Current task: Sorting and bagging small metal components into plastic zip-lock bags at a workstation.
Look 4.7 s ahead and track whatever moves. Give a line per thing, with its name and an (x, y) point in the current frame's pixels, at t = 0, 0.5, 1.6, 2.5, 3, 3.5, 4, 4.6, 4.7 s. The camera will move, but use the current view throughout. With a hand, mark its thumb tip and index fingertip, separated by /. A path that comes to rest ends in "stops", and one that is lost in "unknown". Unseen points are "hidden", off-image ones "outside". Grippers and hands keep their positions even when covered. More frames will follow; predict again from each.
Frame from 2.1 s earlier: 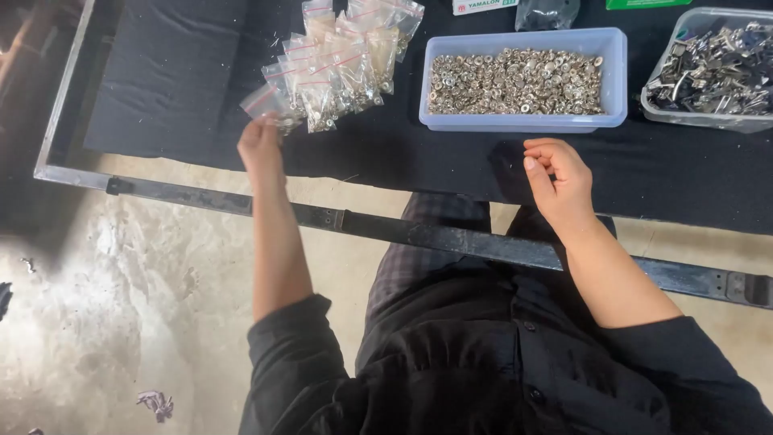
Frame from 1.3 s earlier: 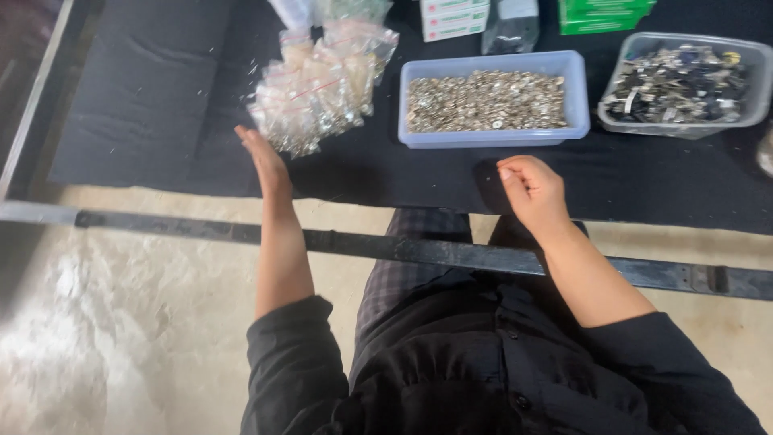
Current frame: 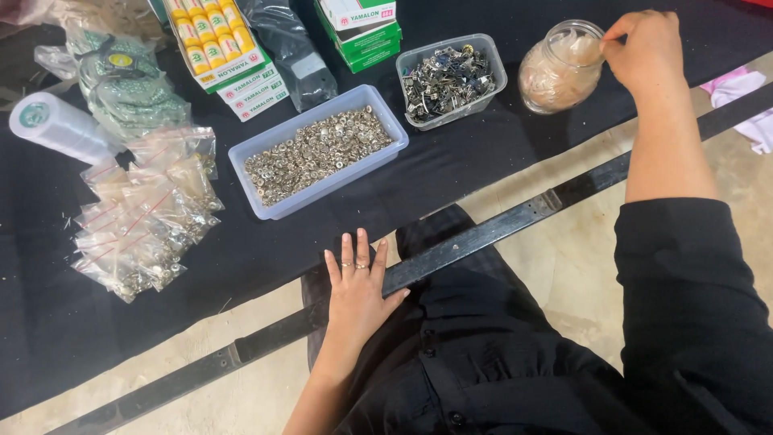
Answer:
small clear zip-lock bag with red stripe: (586, 50) (514, 86) (382, 239) (376, 264) (389, 295) (371, 286) (305, 245) (244, 152) (254, 152)
left hand: (406, 291)/(383, 240) (406, 282)/(379, 232) (410, 281)/(357, 209) (403, 278)/(384, 248) (407, 317)/(405, 285) (388, 295)/(388, 266) (311, 242)/(305, 215) (242, 138)/(239, 123) (260, 143)/(258, 129)
right hand: (613, 40)/(604, 40) (547, 73)/(547, 77) (404, 217)/(405, 229) (399, 260)/(391, 258) (404, 313)/(409, 303) (397, 299)/(392, 286) (360, 161)/(350, 157) (319, 174)/(325, 175) (332, 163)/(335, 165)

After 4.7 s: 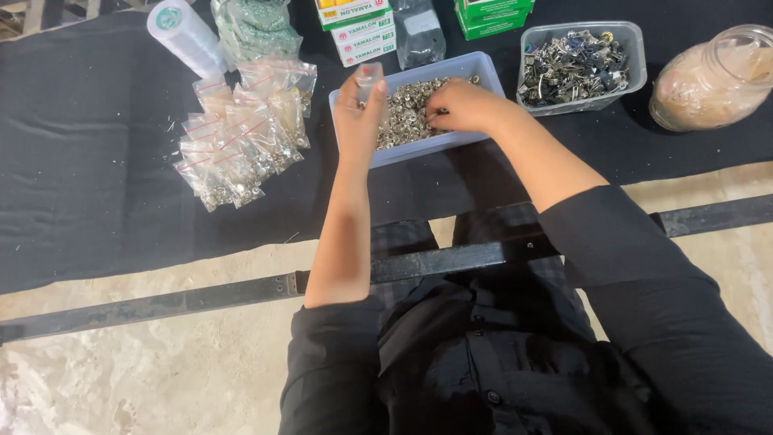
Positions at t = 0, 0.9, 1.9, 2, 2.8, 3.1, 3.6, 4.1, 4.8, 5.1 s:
small clear zip-lock bag with red stripe: (371, 91) (394, 97) (397, 101) (397, 100) (404, 103) (409, 104) (413, 104) (400, 100) stops
pinch of small silver metal parts: hidden hidden (446, 105) (444, 101) (441, 105) (423, 102) hidden hidden hidden hidden
left hand: (381, 82)/(378, 69) (417, 105)/(390, 75) (416, 109)/(392, 75) (416, 110)/(392, 75) (419, 115)/(405, 82) (422, 120)/(412, 84) (425, 126)/(411, 79) (415, 110)/(403, 75) (415, 111)/(398, 76) (414, 112)/(396, 78)
right hand: (431, 123)/(433, 126) (442, 117)/(432, 109) (441, 91)/(439, 83) (442, 93)/(438, 80) (438, 97)/(432, 90) (421, 98)/(420, 94) (422, 93)/(425, 101) (435, 134)/(424, 99) (447, 128)/(433, 120) (439, 101)/(435, 96)

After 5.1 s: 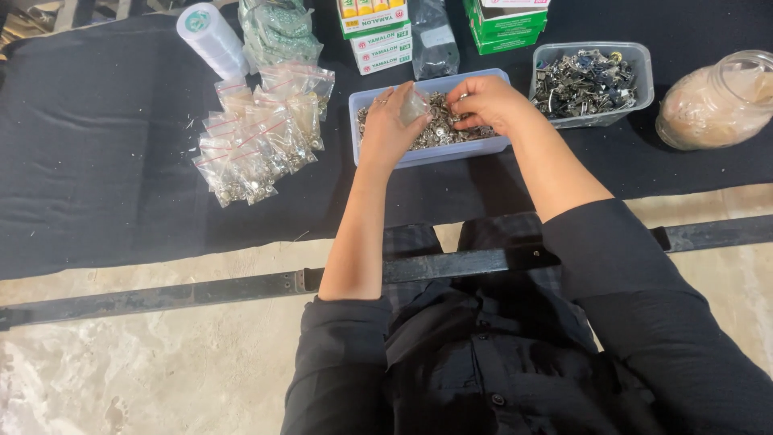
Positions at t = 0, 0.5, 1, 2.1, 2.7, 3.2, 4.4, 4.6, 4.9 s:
small clear zip-lock bag with red stripe: (414, 106) (415, 106) (417, 104) (417, 105) (412, 103) (382, 91) (406, 106) stops
pinch of small silver metal parts: (463, 104) (461, 102) (436, 86) (430, 90) hidden hidden hidden hidden hidden
left hand: (428, 117)/(411, 84) (429, 118)/(414, 83) (430, 120)/(416, 86) (431, 117)/(414, 85) (428, 111)/(407, 80) (399, 92)/(372, 69) (421, 114)/(395, 84) stops
right hand: (452, 109)/(448, 103) (456, 106)/(451, 92) (433, 89)/(424, 77) (440, 89)/(417, 87) (435, 76)/(415, 76) (431, 132)/(416, 129) (462, 93)/(456, 86) (461, 94)/(456, 88) (457, 107)/(452, 91)

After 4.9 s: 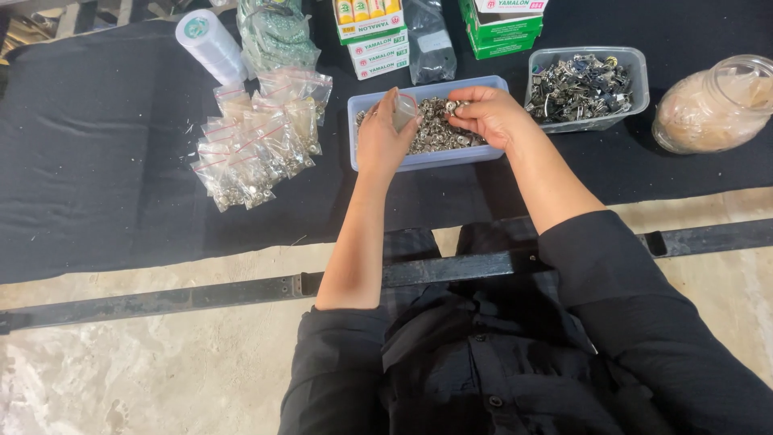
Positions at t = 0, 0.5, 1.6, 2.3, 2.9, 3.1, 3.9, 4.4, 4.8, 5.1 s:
small clear zip-lock bag with red stripe: (405, 110) (414, 110) (415, 113) (416, 111) (416, 112) (415, 112) (415, 112) (415, 114) (407, 110) (379, 108)
pinch of small silver metal parts: (455, 109) (455, 110) (433, 88) (429, 91) (423, 93) (422, 93) hidden hidden hidden hidden
left hand: (419, 119)/(394, 90) (423, 124)/(405, 90) (422, 124)/(409, 95) (422, 123)/(408, 95) (421, 123)/(408, 96) (422, 124)/(408, 95) (420, 123)/(409, 96) (422, 125)/(409, 98) (418, 118)/(406, 91) (364, 99)/(369, 76)
right hand: (456, 112)/(451, 95) (452, 118)/(442, 108) (435, 99)/(411, 94) (439, 101)/(408, 96) (428, 103)/(405, 97) (427, 101)/(405, 95) (403, 71)/(389, 77) (429, 55)/(384, 80) (440, 103)/(432, 103) (443, 121)/(437, 113)

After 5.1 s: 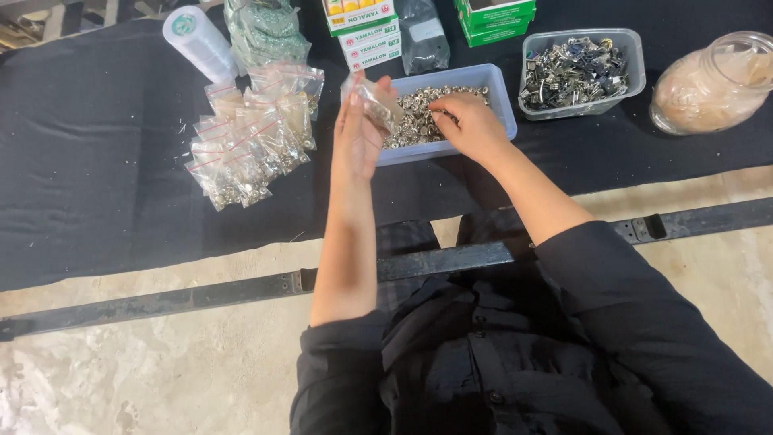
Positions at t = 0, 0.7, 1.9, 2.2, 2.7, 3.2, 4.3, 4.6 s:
small clear zip-lock bag with red stripe: (373, 104) (422, 172) (464, 169) (463, 169) (466, 169) (470, 161) (448, 168) (457, 171)
left hand: (358, 96)/(362, 72) (400, 160)/(423, 140) (458, 193)/(455, 184) (458, 183)/(459, 179) (451, 180)/(454, 174) (443, 174)/(451, 170) (447, 171)/(448, 180) (466, 190)/(461, 183)
right hand: (438, 114)/(432, 107) (439, 186)/(436, 182) (464, 161)/(467, 159) (464, 161)/(466, 158) (465, 160)/(469, 157) (474, 155)/(475, 157) (451, 176)/(456, 176) (461, 165)/(463, 170)

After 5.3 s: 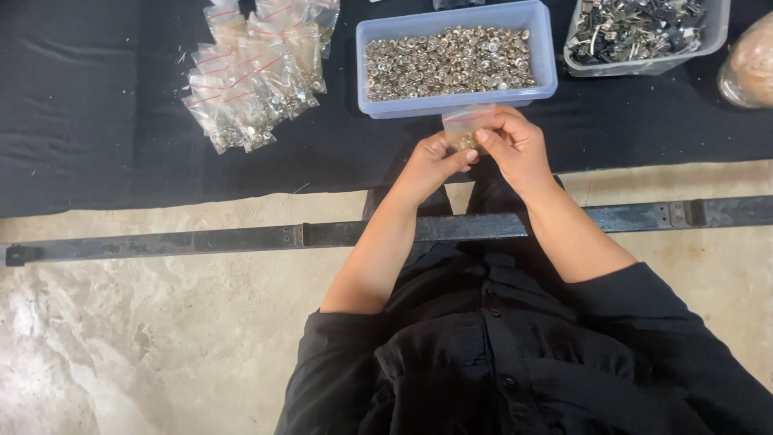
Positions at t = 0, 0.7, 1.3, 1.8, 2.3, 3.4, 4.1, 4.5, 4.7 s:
small clear zip-lock bag with red stripe: (467, 129) (336, 122) (267, 97) (271, 99) (272, 93) (258, 107) stops
empty clear zip-lock bag: hidden hidden hidden hidden hidden outside outside (607, 1) (497, 17)
left hand: (479, 152)/(475, 148) (348, 140)/(339, 131) (279, 120)/(251, 99) (314, 143)/(302, 120) (296, 140)/(289, 114) (456, 204)/(440, 155) (457, 204)/(441, 155) (490, 166)/(472, 111) (520, 89)/(490, 24)
right hand: (476, 129)/(478, 132) (481, 127)/(476, 120) (480, 131)/(475, 121) (470, 138)/(465, 130) (467, 139)/(461, 134) outside outside outside outside/(522, 10)

